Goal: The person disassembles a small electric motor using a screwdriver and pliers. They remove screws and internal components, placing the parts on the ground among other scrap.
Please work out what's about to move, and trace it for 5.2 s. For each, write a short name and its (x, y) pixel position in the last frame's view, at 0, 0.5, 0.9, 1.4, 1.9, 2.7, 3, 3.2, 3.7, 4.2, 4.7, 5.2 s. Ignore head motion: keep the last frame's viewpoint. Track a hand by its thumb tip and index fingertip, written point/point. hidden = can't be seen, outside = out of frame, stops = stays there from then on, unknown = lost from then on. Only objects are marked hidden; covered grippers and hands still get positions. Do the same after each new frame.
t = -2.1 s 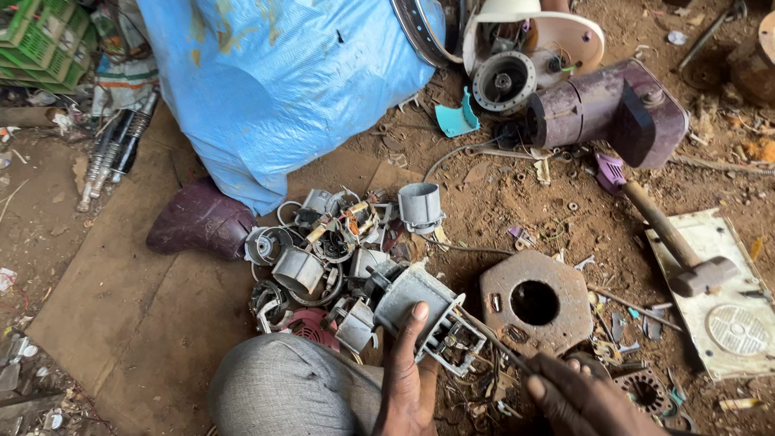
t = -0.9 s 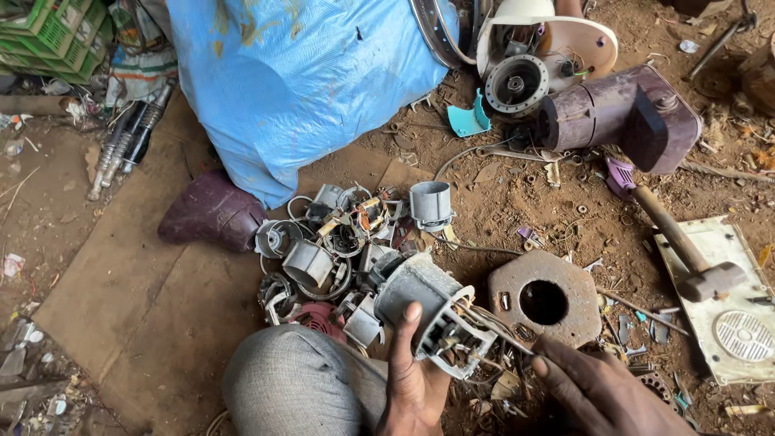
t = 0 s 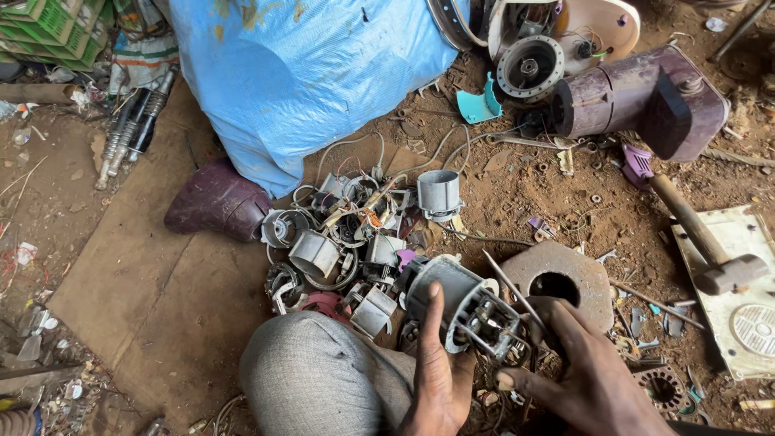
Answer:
small grey electric motor: (460, 309) (526, 335) (570, 287) hidden hidden (582, 303) (587, 304) (586, 304) (584, 302) (579, 302) stops
green-handled screwdriver: (530, 310) (575, 350) hidden hidden hidden (641, 338) (646, 340) (637, 335) (630, 329) (620, 329) stops
left hand: (435, 298)/(450, 293) (515, 322)/(515, 329) (622, 292)/(646, 324) unknown
right hand: (509, 380)/(530, 310) (545, 377)/(563, 320) (597, 341)/(603, 344) outside (773, 365)/(774, 350) (644, 364)/(639, 323) (657, 364)/(647, 322) (655, 363)/(639, 323) (646, 358)/(630, 312) (634, 362)/(623, 320) stops

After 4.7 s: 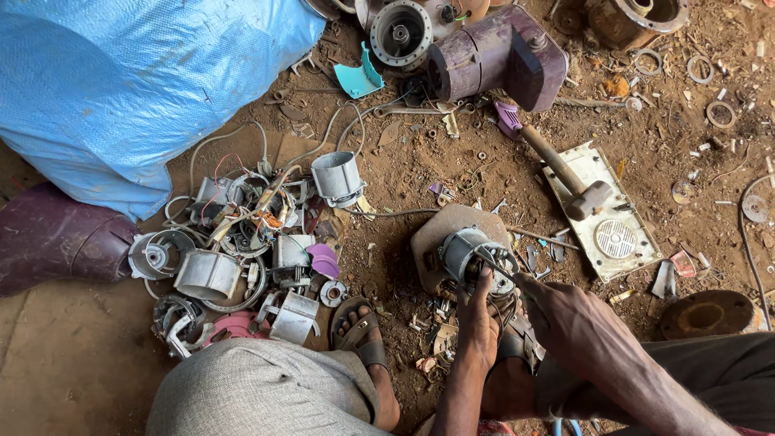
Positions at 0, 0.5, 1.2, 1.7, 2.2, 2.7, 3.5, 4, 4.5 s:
small grey electric motor: (477, 262) (479, 260) (482, 261) (483, 256) (480, 257) (482, 257) (503, 267) stops
green-handled screwdriver: (516, 281) (518, 279) (518, 273) (519, 263) (509, 256) (495, 242) (535, 247) (533, 258) (523, 252)
left hand: (486, 277)/(462, 281) (485, 276)/(462, 284) (458, 266)/(465, 279) (461, 255)/(481, 257) (458, 255)/(485, 258) (457, 256)/(466, 266) (513, 248)/(514, 246) (506, 251)/(497, 250) (497, 244)/(499, 241)
right hand: (531, 305)/(517, 270) (530, 303)/(518, 268) (533, 281)/(526, 280) (548, 288)/(539, 278) (516, 275)/(527, 268) (510, 249)/(507, 227) (547, 256)/(565, 253) (527, 277)/(544, 251) (553, 270)/(524, 249)

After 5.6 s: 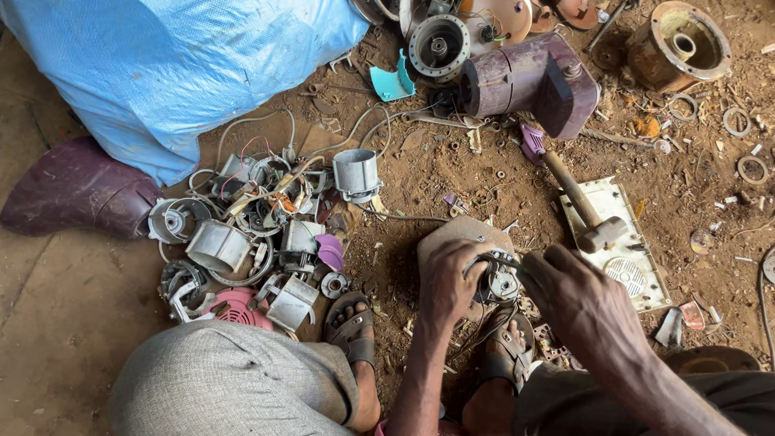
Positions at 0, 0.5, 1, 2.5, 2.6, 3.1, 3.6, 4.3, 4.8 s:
green-handled screwdriver: (513, 264) (510, 262) (511, 259) (539, 264) (540, 263) (536, 272) stops
left hand: (487, 261)/(488, 250) (474, 261)/(473, 246) (473, 258)/(474, 246) (474, 258)/(472, 250) (474, 259)/(471, 250) (471, 260)/(472, 251) (475, 262)/(471, 253) (472, 261)/(471, 251) (469, 258)/(474, 249)
right hand: (521, 279)/(530, 270) (519, 272)/(515, 252) (517, 275)/(512, 257) (531, 271)/(531, 250) (536, 269)/(537, 245) (530, 275)/(528, 259) stops

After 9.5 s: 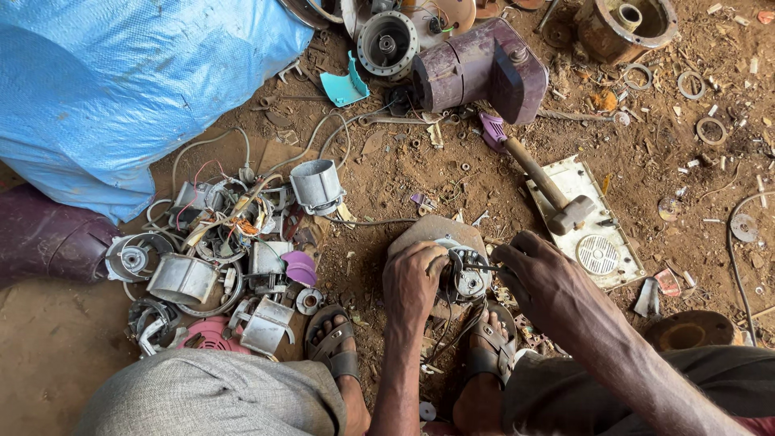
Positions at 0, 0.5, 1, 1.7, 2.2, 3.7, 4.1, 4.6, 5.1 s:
green-handled screwdriver: (501, 269) (502, 271) (502, 269) (502, 269) (504, 270) (478, 307) (468, 307) (475, 297) (479, 302)
left hand: (443, 260)/(442, 250) (439, 262)/(442, 251) (438, 261)/(444, 250) (443, 261)/(445, 248) (441, 250)/(433, 244) (448, 292)/(445, 291) (445, 289)/(445, 287) (424, 282)/(462, 291) (430, 270)/(481, 277)
right hand: (497, 274)/(494, 253) (498, 276)/(496, 255) (497, 275)/(494, 252) (500, 274)/(496, 253) (501, 277)/(499, 255) (486, 324)/(482, 304) (480, 328)/(471, 298) (486, 315)/(489, 305) (484, 307)/(489, 317)

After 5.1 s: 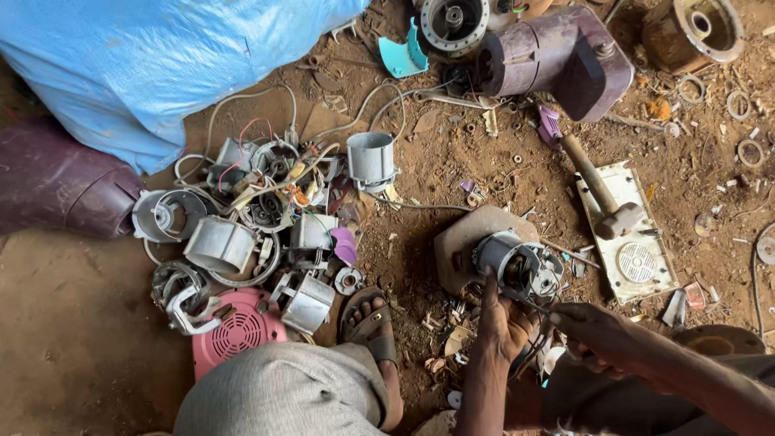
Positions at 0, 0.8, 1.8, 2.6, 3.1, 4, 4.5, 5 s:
green-handled screwdriver: (542, 310) (535, 314) (542, 311) (538, 308) (536, 307) (548, 315) (559, 315) (561, 321)
left hand: (484, 269)/(529, 281) (482, 269)/(519, 261) (492, 277)/(528, 273) (501, 288)/(536, 283) (503, 295)/(526, 303) (521, 292)/(531, 307) (525, 289)/(538, 302) (525, 290)/(534, 308)
right hand: (550, 317)/(549, 326) (549, 329)/(552, 332) (547, 313)/(556, 331) (552, 332)/(550, 317) (557, 341)/(559, 314) (559, 344)/(547, 315) (559, 329)/(567, 318) (555, 330)/(560, 311)

